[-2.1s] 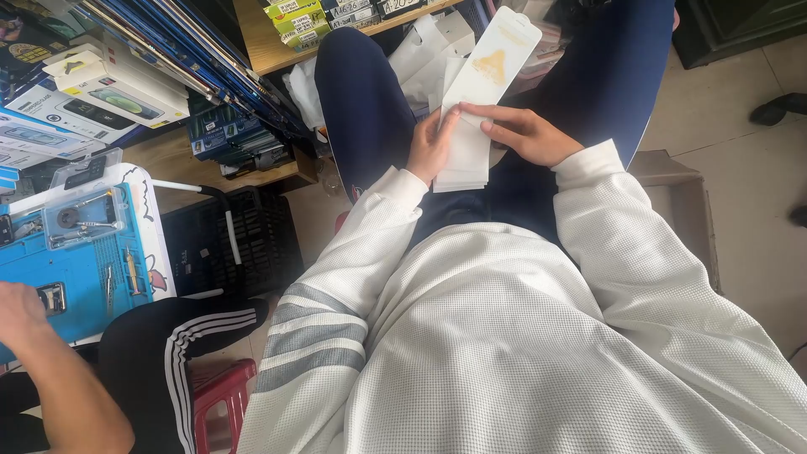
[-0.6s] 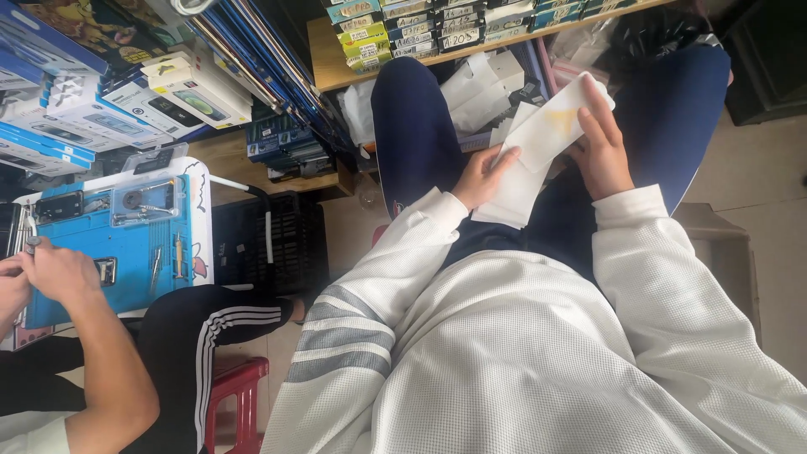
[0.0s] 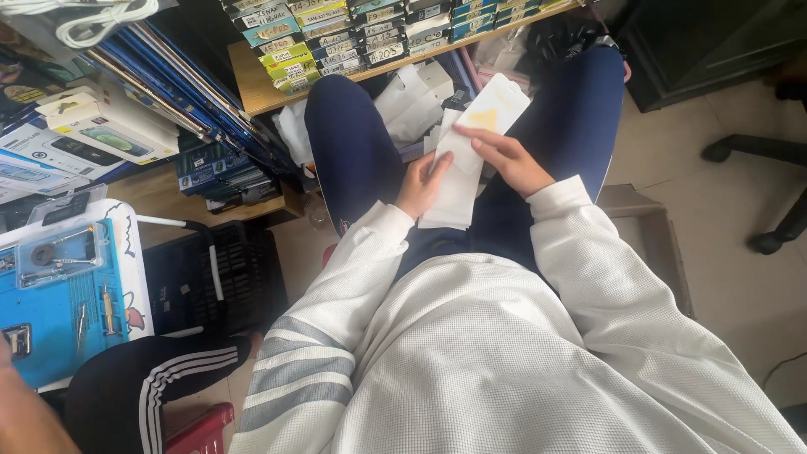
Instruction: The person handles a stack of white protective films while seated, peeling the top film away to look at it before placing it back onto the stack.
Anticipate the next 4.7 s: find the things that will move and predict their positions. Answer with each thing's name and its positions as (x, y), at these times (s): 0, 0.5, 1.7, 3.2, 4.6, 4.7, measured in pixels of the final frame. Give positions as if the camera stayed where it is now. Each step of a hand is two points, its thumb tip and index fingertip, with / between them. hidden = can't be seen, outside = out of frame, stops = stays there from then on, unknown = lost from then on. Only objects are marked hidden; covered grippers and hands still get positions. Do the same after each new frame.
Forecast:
white protective film with gold logo: (484, 122) (483, 121) (517, 97) (460, 172) (682, 291) (666, 314)
left hand: (452, 154)/(460, 155) (448, 153)/(457, 149) (453, 155)/(460, 163) (454, 154)/(463, 151) (468, 169)/(476, 167) (470, 169)/(476, 166)
right hand: (472, 136)/(456, 125) (462, 164)/(441, 144) (521, 105)/(528, 84) (475, 141)/(475, 132) (700, 307)/(701, 303) (688, 324)/(694, 322)

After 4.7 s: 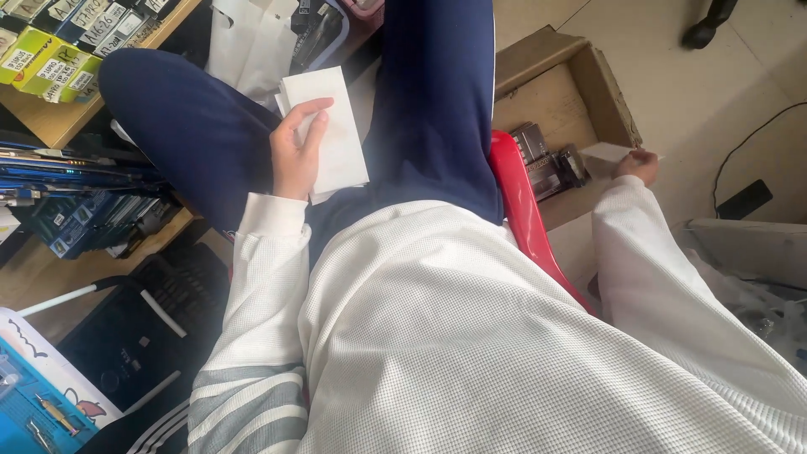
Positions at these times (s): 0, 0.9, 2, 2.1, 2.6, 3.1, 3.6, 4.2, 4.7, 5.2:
stack of white film sleeves: (325, 131) (319, 128) (309, 139) (309, 142) (313, 142) (314, 152) (308, 148) (312, 149) (306, 151) (304, 149)
white protective film with gold logo: hidden hidden (314, 115) (316, 97) outside (305, 47) (281, 48) (301, 52) (286, 51) (277, 49)
left hand: (323, 110)/(330, 101) (312, 115)/(319, 103) (305, 114)/(315, 106) (310, 115)/(319, 107) (303, 111)/(311, 100) (292, 111)/(309, 104) (278, 105)/(293, 96) (290, 109)/(307, 103) (281, 109)/(297, 101) (275, 108)/(295, 101)
right hand: (632, 156)/(637, 152) outside (304, 56)/(318, 70) (315, 33)/(326, 45) outside (312, 23)/(311, 29) (291, 96)/(259, 62) (302, 33)/outside (281, 81)/(259, 73) (281, 90)/(254, 49)

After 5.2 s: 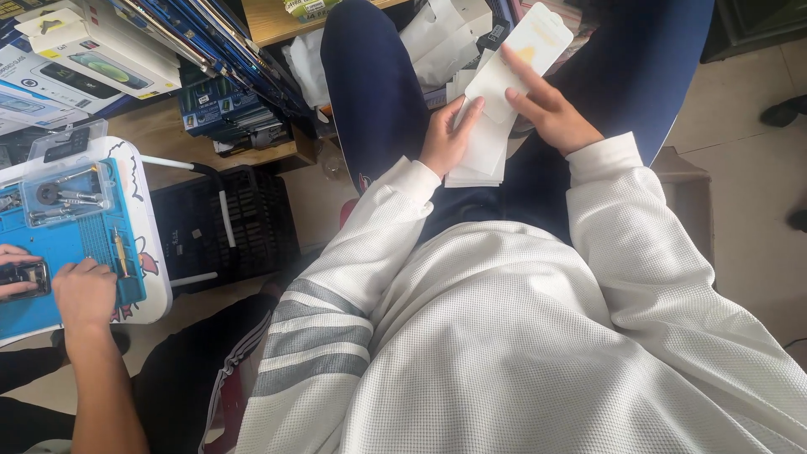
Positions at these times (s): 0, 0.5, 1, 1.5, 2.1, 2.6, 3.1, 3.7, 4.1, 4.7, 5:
left hand: (481, 103)/(491, 106) (482, 102)/(489, 111) (474, 98)/(483, 92) (485, 105)/(493, 103) (487, 105)/(497, 107) (483, 104)/(491, 98) (487, 106)/(495, 110) (486, 105)/(495, 109) (472, 96)/(480, 88) (481, 101)/(491, 100) (485, 105)/(494, 102)
right hand: (509, 92)/(500, 51) (531, 66)/(516, 38) (501, 114)/(480, 85) (556, 57)/(570, 8) (534, 70)/(524, 37) (498, 120)/(475, 91) (543, 64)/(556, 15) (555, 56)/(566, 10) (500, 116)/(475, 95) (559, 51)/(560, 13) (527, 76)/(531, 30)

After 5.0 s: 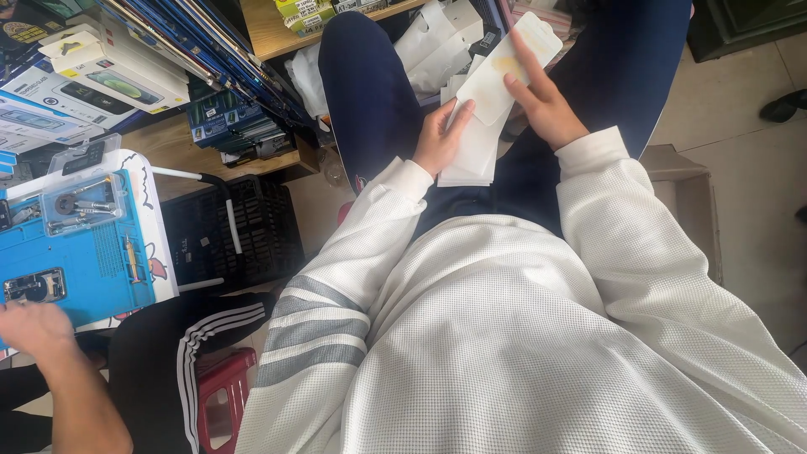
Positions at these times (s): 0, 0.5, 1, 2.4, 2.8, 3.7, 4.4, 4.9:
stack of white film sleeves: (469, 148) (469, 148) (470, 145) (470, 142) (472, 141) (472, 147) (484, 135) (489, 134)
white protective film with gold logo: (507, 67) (510, 67) (510, 63) (524, 54) (503, 75) (519, 93) (719, 199) (685, 275)
left hand: (471, 105)/(482, 102) (473, 105)/(483, 103) (472, 104)/(481, 106) (477, 106)/(487, 108) (478, 106)/(489, 107) (474, 100)/(489, 112) (486, 106)/(501, 110) (493, 107)/(506, 111)
right hand: (509, 75)/(511, 32) (503, 81)/(479, 70) (527, 62)/(521, 43) (540, 50)/(532, 34) (515, 70)/(540, 21) (537, 60)/(546, 46) (749, 217)/(765, 215) (701, 290)/(711, 296)

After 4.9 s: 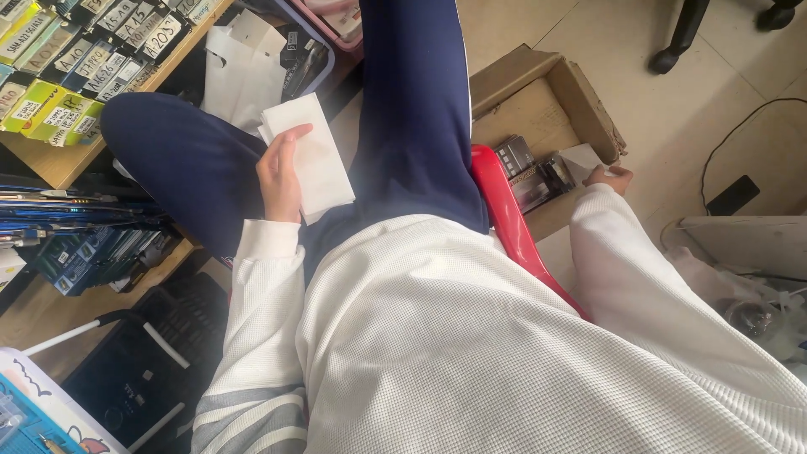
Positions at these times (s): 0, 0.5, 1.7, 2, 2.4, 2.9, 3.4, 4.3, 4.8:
stack of white film sleeves: (309, 158) (311, 153) (289, 164) (291, 173) (293, 170) (297, 168) (289, 161) (280, 184) (292, 175)
white protective film with gold logo: hidden hidden hidden (286, 135) (293, 144) (297, 106) (320, 20) (259, 99) (280, 99)
left hand: (292, 133)/(312, 126) (292, 130)/(314, 122) (285, 153)/(281, 137) (275, 145)/(264, 123) (286, 151)/(293, 136) (294, 155)/(301, 141) (270, 145)/(282, 132) (248, 145)/(275, 149) (270, 147)/(288, 138)
right hand: (601, 168)/(612, 168) (604, 181)/(619, 173) (283, 102)/(281, 99) (285, 96)/(286, 89) (287, 92)/(293, 104) (304, 51)/(308, 60) (347, 11)/outside (268, 154)/(245, 141) (277, 92)/(255, 46)

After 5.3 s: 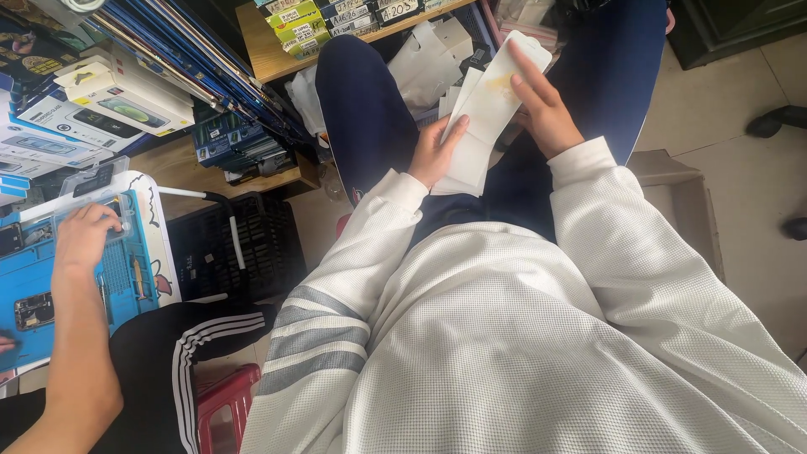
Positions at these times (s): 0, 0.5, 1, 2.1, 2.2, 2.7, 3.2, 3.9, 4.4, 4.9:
right hand: (513, 76)/(508, 44) (472, 125)/(456, 109) (512, 79)/(516, 41) (518, 75)/(523, 37) (514, 77)/(531, 30) (477, 134)/(456, 109) (507, 84)/(523, 33) (509, 81)/(530, 29) (482, 120)/(462, 108) (494, 101)/(490, 62)

